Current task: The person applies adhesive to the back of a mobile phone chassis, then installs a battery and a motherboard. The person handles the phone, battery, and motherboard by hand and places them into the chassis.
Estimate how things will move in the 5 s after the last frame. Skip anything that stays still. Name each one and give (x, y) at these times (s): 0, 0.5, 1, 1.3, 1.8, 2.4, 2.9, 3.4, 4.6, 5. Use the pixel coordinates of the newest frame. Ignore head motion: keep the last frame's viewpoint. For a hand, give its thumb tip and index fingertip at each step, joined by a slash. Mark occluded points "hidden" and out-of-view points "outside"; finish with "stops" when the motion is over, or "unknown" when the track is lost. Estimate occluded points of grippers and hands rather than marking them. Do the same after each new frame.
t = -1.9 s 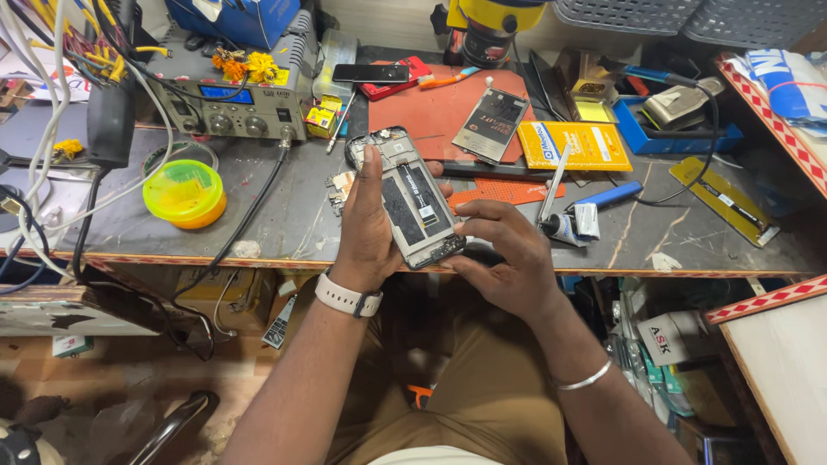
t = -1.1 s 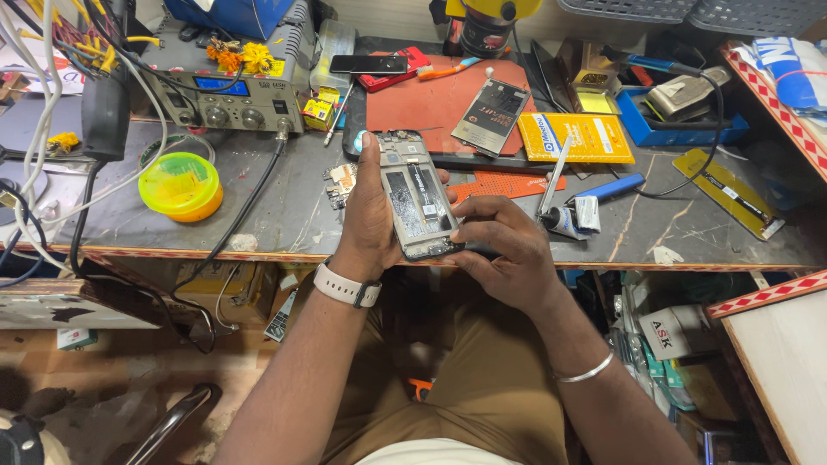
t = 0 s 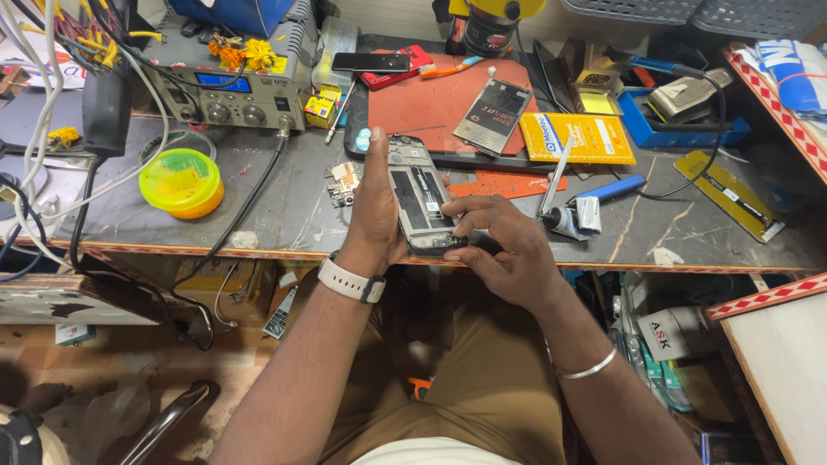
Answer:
right hand: (448, 256)/(464, 232) (453, 259)/(463, 236) (467, 241)/(461, 231) (464, 238)/(464, 228) (468, 239)/(464, 229) (469, 243)/(462, 235) (465, 241)/(463, 232) (462, 241)/(466, 232) (462, 251)/(457, 226) (465, 249)/(464, 230)

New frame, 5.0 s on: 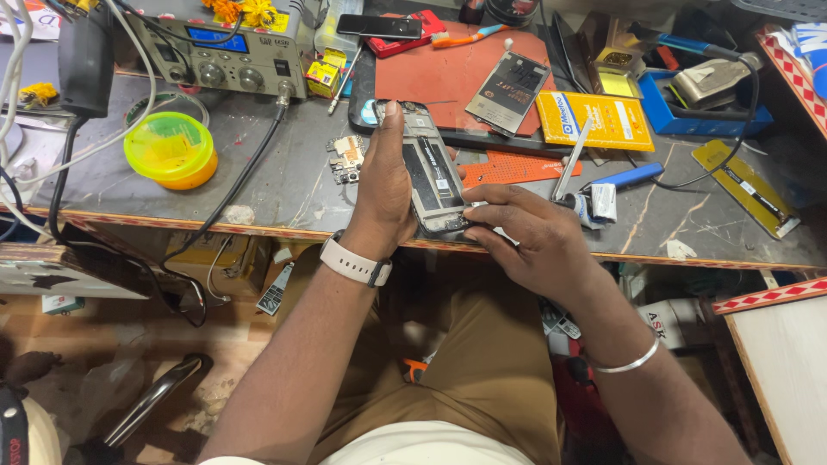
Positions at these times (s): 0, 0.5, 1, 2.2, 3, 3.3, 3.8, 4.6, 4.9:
open grey phone chassis: (430, 168) (432, 167) (432, 166) (430, 167) (430, 169) (431, 169) (430, 168) (443, 152) (503, 176)
left hand: (386, 104)/(425, 116) (390, 104)/(427, 120) (395, 105)/(429, 118) (392, 105)/(427, 121) (392, 106)/(430, 123) (393, 107)/(431, 123) (389, 110)/(426, 125) (359, 129)/(382, 119) (457, 183)/(453, 152)
right hand: (471, 235)/(471, 215) (473, 234)/(475, 212) (476, 238)/(486, 216) (469, 239)/(477, 217) (470, 239)/(481, 216) (472, 242)/(486, 218) (472, 240)/(483, 214) (501, 163)/(524, 137) (535, 138)/(551, 111)

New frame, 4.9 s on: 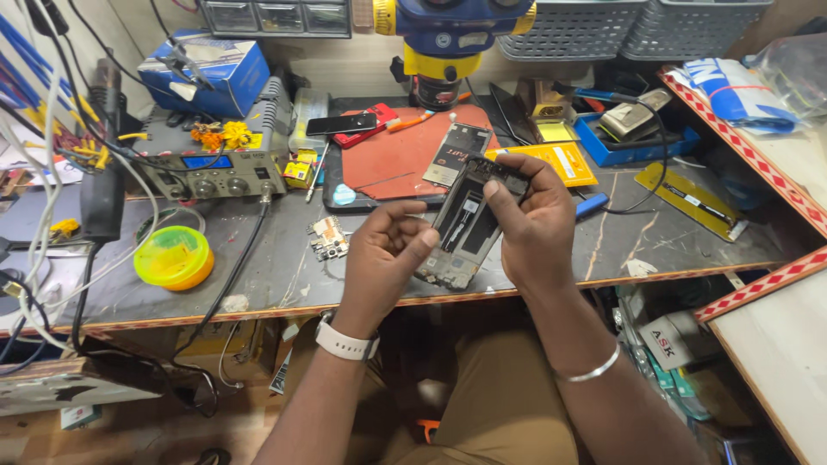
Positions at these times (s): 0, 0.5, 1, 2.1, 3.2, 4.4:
open grey phone chassis: (470, 222) (462, 260) (466, 253) (455, 264) (445, 273) (401, 215)
left hand: (431, 235)/(424, 209) (437, 277)/(428, 259) (436, 277)/(428, 260) (429, 296)/(426, 273) (424, 290)/(420, 270) (399, 226)/(376, 185)
right hand: (490, 186)/(499, 161) (473, 258)/(496, 222) (474, 253)/(510, 237) (478, 262)/(490, 250) (473, 256)/(475, 226) (466, 237)/(455, 220)

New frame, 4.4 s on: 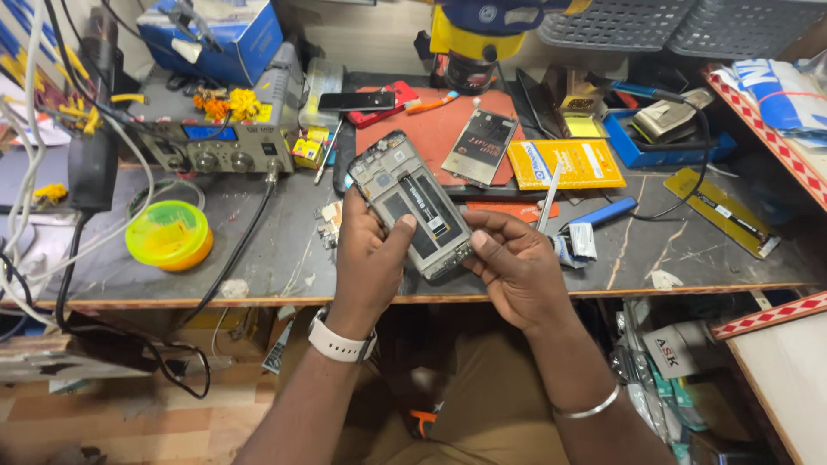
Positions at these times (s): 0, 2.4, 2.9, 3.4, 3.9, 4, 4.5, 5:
open grey phone chassis: (412, 207) (267, 170) (283, 197) (358, 204) (435, 213) (440, 214) (441, 218) (449, 214)
small phone motherboard: (331, 225) (331, 225) (346, 217) (442, 196) (471, 136) (468, 142) (457, 157) (458, 161)
left hand: (410, 219)/(388, 173) (251, 189)/(212, 122) (267, 214)/(236, 150) (352, 211)/(320, 146) (429, 207)/(430, 175) (433, 208)/(433, 177) (433, 213)/(436, 182) (442, 217)/(444, 176)

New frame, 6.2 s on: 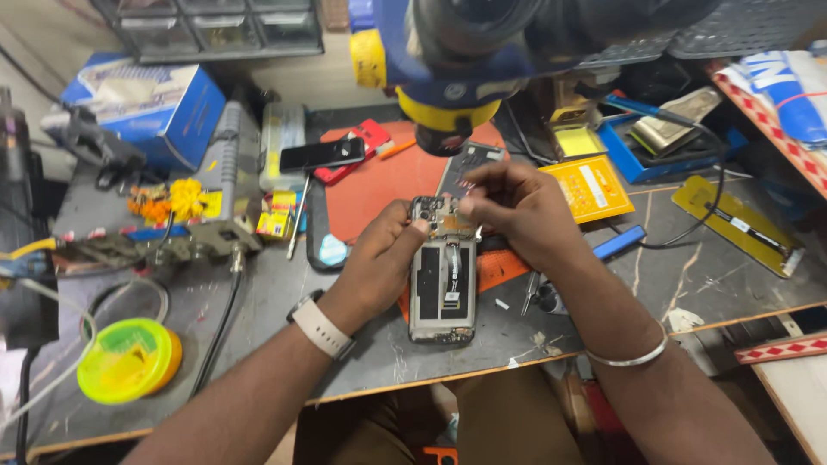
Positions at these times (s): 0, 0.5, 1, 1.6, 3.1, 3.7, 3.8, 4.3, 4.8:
open grey phone chassis: (445, 271) (447, 274) (446, 279) (447, 275) (452, 276) (438, 271) (434, 278) (428, 289) (429, 286)
small phone motherboard: (445, 218) (449, 221) (448, 226) (448, 223) (447, 223) (444, 220) (449, 227) (447, 237) (446, 234)
left hand: (424, 224)/(438, 222) (419, 221)/(441, 225) (422, 231)/(439, 234) (424, 240)/(443, 225) (423, 249)/(423, 196) (428, 241)/(426, 177) (428, 247)/(425, 178) (430, 257)/(426, 182) (430, 253)/(428, 187)
right hand: (467, 206)/(466, 187) (473, 214)/(467, 203) (467, 220)/(462, 206) (464, 227)/(452, 204) (468, 226)/(460, 194) (462, 226)/(453, 202) (460, 233)/(455, 207) (452, 254)/(466, 226) (452, 254)/(463, 222)

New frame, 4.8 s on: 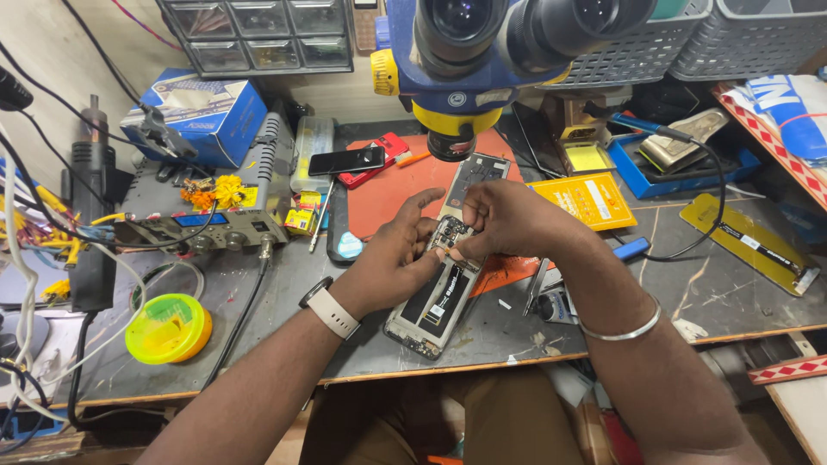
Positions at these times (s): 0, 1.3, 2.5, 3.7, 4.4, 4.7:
open grey phone chassis: (437, 287) (439, 283) (437, 283) (439, 260) stops
small phone motherboard: (455, 238) (457, 237) (455, 235) (444, 211) stops
left hand: (439, 255)/(441, 193) (439, 252)/(444, 202) (441, 247)/(447, 206) (443, 256)/(428, 177) stops
right hand: (460, 258)/(473, 229) (461, 232)/(470, 227) (452, 226)/(461, 218) (460, 226)/(452, 203) (461, 234)/(451, 207) (458, 233)/(450, 209)

